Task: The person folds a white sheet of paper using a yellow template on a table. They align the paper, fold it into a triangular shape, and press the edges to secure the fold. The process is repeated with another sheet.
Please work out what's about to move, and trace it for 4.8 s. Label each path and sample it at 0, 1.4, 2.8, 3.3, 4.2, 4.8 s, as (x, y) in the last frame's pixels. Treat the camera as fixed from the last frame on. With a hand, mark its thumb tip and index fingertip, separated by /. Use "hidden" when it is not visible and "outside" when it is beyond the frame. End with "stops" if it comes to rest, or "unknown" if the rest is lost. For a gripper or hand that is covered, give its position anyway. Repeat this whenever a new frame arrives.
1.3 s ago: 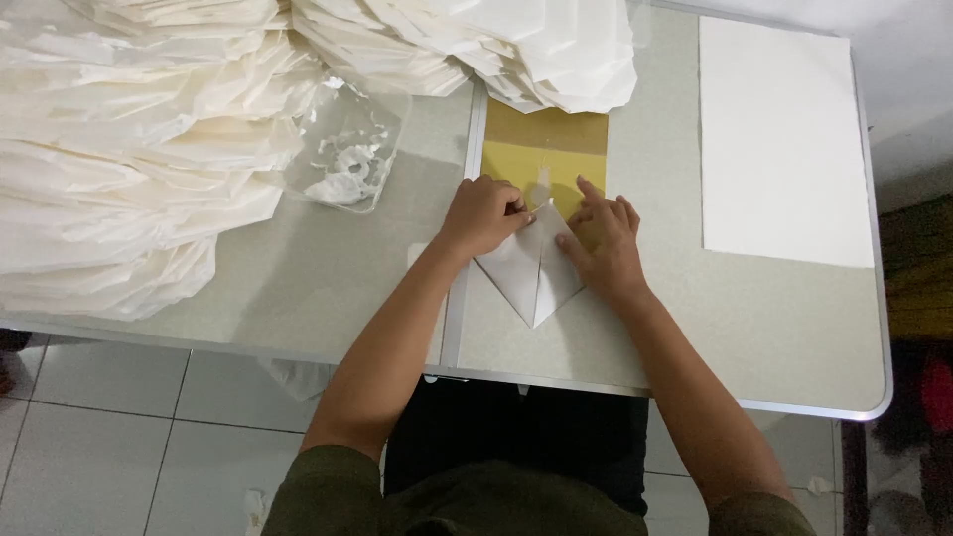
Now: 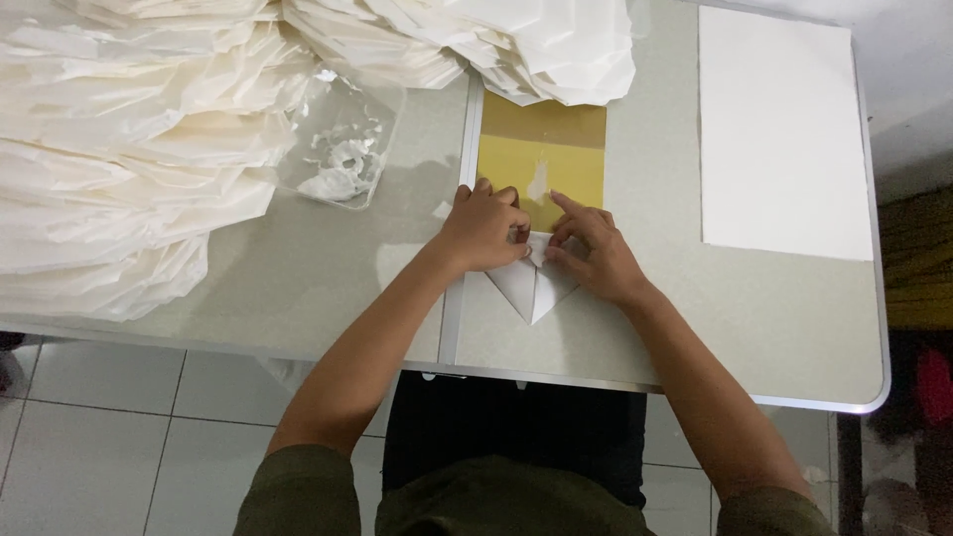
left hand: (521, 248)/(518, 245) (521, 242)/(521, 225) (508, 267)/(522, 253) (513, 280)/(530, 275) (521, 276)/(511, 276) (523, 268)/(518, 258)
right hand: (548, 252)/(551, 196) (549, 282)/(536, 263) (564, 263)/(574, 239) (559, 298)/(590, 286) (552, 280)/(561, 237) (544, 276)/(560, 209)

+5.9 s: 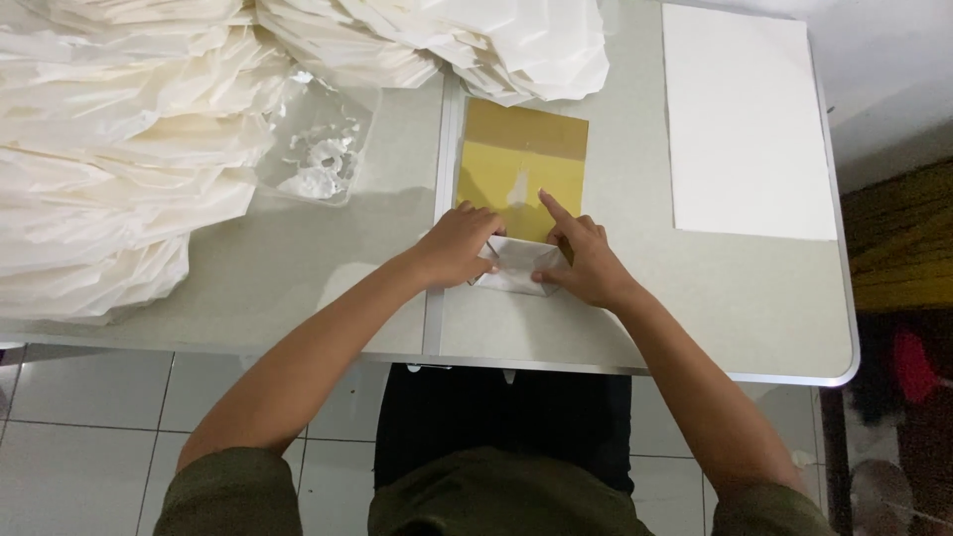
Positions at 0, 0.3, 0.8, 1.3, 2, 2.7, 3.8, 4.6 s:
yellow cardboard template: (521, 179) (521, 179) (521, 179) (521, 179) (566, 210) (615, 133) (671, 137) (534, 146)
folded white paper bag: (518, 265) (514, 263) (514, 275) (520, 275) (511, 285) (488, 163) (449, 94) (540, 277)
left hand: (493, 268)/(498, 240) (492, 258)/(496, 240) (493, 268)/(493, 261) (493, 287)/(497, 279) (490, 300)/(478, 282) (495, 157)/(489, 175) (372, 119)/(392, 120) (494, 204)/(506, 182)
right hand: (535, 275)/(544, 198) (538, 285)/(520, 259) (542, 283)/(531, 251) (542, 254)/(540, 203) (605, 132)/(636, 93) (698, 121)/(737, 107) (779, 117)/(815, 113) (558, 182)/(569, 118)

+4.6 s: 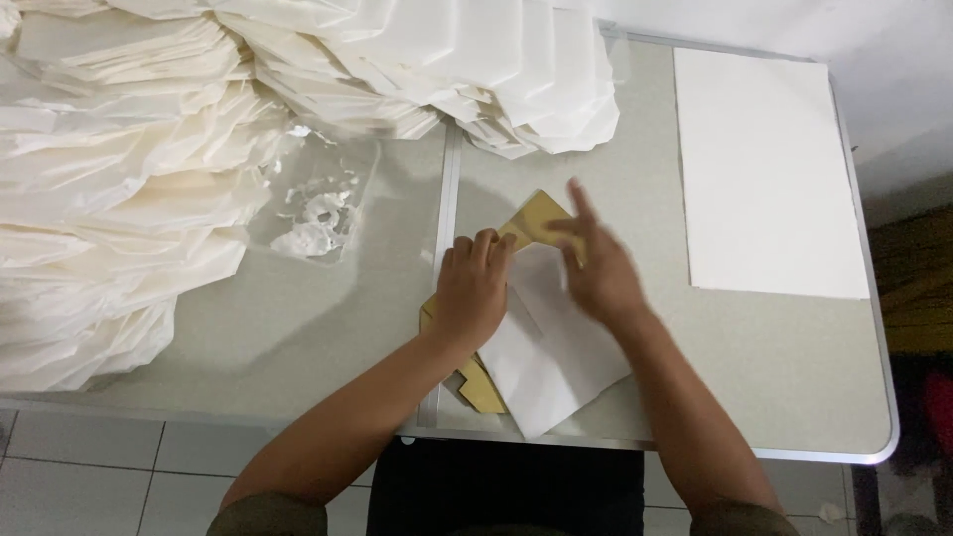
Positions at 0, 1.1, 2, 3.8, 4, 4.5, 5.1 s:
yellow cardboard template: (533, 238) (519, 300) (519, 300) (519, 300) (519, 300) (519, 300) (524, 312)
folded white paper bag: (545, 339) (531, 323) (503, 326) outside outside outside outside
left hand: (495, 265)/(508, 243) (522, 297)/(496, 239) (468, 233)/(459, 247) unknown
right hand: (564, 245)/(576, 181) (528, 263)/(549, 202) (531, 260)/(573, 188) (572, 234)/(599, 179) (573, 234)/(598, 178) (565, 234)/(589, 178) (578, 231)/(602, 183)

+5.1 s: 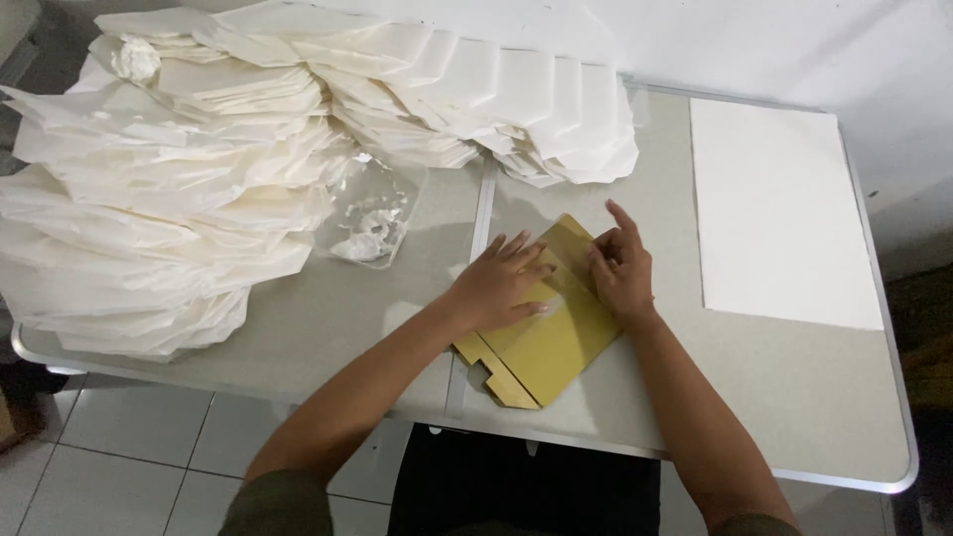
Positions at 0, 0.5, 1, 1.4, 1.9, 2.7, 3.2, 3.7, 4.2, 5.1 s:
yellow cardboard template: (543, 316) (552, 313) (552, 313) (552, 313) (552, 313) (552, 313) (545, 313) (522, 284) (511, 277) (529, 289)
white paper sheet: (779, 211) (779, 211) (779, 211) (779, 211) (779, 211) (779, 211) (779, 211) (770, 217) (766, 210) (733, 176)
stack of folded white paper bags: (469, 92) (469, 92) (478, 88) (450, 88) stops
left hand: (544, 305)/(551, 270) (596, 202)/(615, 183) (619, 165)/(631, 151) (587, 157)/(569, 138) (589, 161)/(599, 145) (582, 184)/(593, 159) (563, 297)/(559, 248) (529, 264)/(496, 214) (517, 260)/(479, 202) (508, 220)/(487, 205)
right hand: (594, 246)/(616, 203) (683, 227)/(715, 207) (677, 228)/(707, 206) (670, 227)/(698, 202) (665, 227)/(691, 203) (667, 226)/(694, 202) (669, 229)/(726, 189) (689, 238)/(723, 196) (690, 234)/(703, 188) (746, 252)/(758, 209)

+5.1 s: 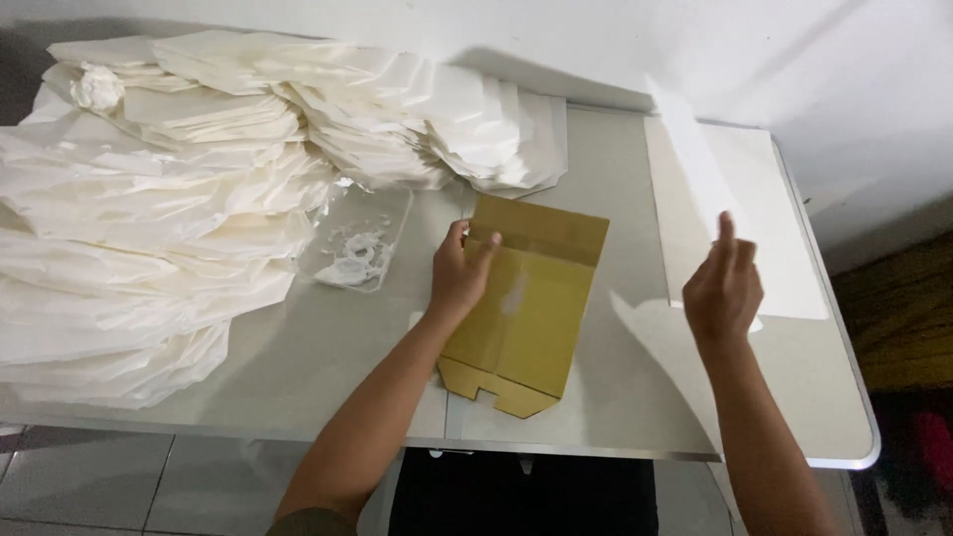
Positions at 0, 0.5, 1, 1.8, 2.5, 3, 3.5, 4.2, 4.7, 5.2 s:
yellow cardboard template: (521, 302) (493, 277) (512, 280) (543, 291) (541, 285) (536, 287) (537, 279) stops
white paper sheet: (700, 186) (607, 274) (592, 325) (548, 323) stops
left hand: (499, 236)/(475, 222) (435, 201)/(458, 211) (445, 219)/(451, 241) (506, 262)/(484, 228) (496, 283)/(476, 246) (511, 288)/(486, 242) (510, 344)/(482, 251) (502, 353)/(482, 252) (508, 354)/(506, 249) (504, 358)/(504, 259)
right hand: (718, 255)/(726, 215) (603, 341)/(581, 315) (606, 409)/(596, 391) (580, 292)/(591, 245) (581, 319)/(578, 263) (574, 365)/(562, 278) (571, 344)/(565, 277) (604, 333)/(588, 267) (629, 273)/(652, 235) (582, 287)/(620, 223)

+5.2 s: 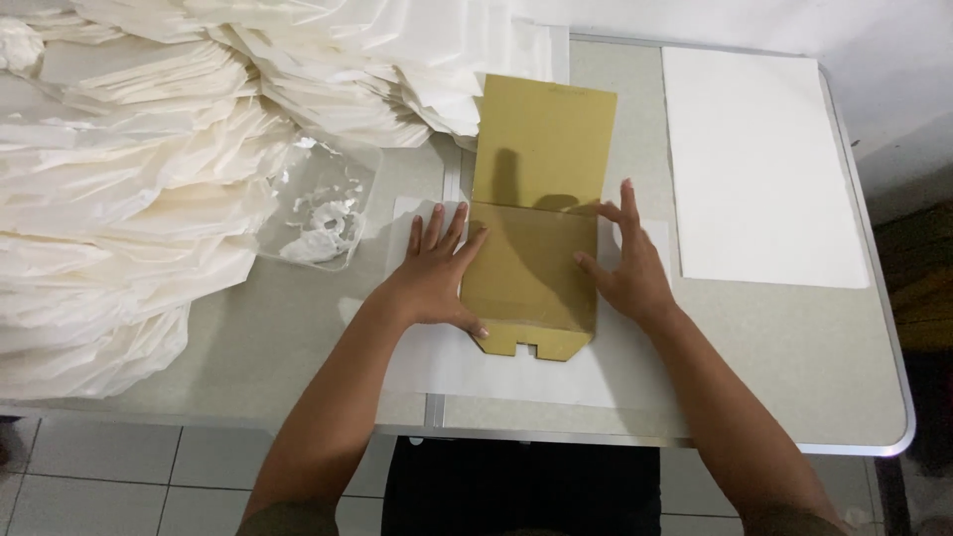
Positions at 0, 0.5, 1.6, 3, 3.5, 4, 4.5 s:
left hand: (485, 343)/(487, 230) (485, 341)/(484, 229) (484, 337)/(475, 225) (490, 344)/(475, 227) (490, 344)/(477, 227) (491, 345)/(479, 225) (463, 258)/(431, 197)
right hand: (577, 259)/(622, 183) (582, 266)/(610, 199) (587, 270)/(612, 200) (592, 275)/(606, 219) (592, 279)/(606, 219) (585, 285)/(601, 222) (584, 285)/(602, 219)

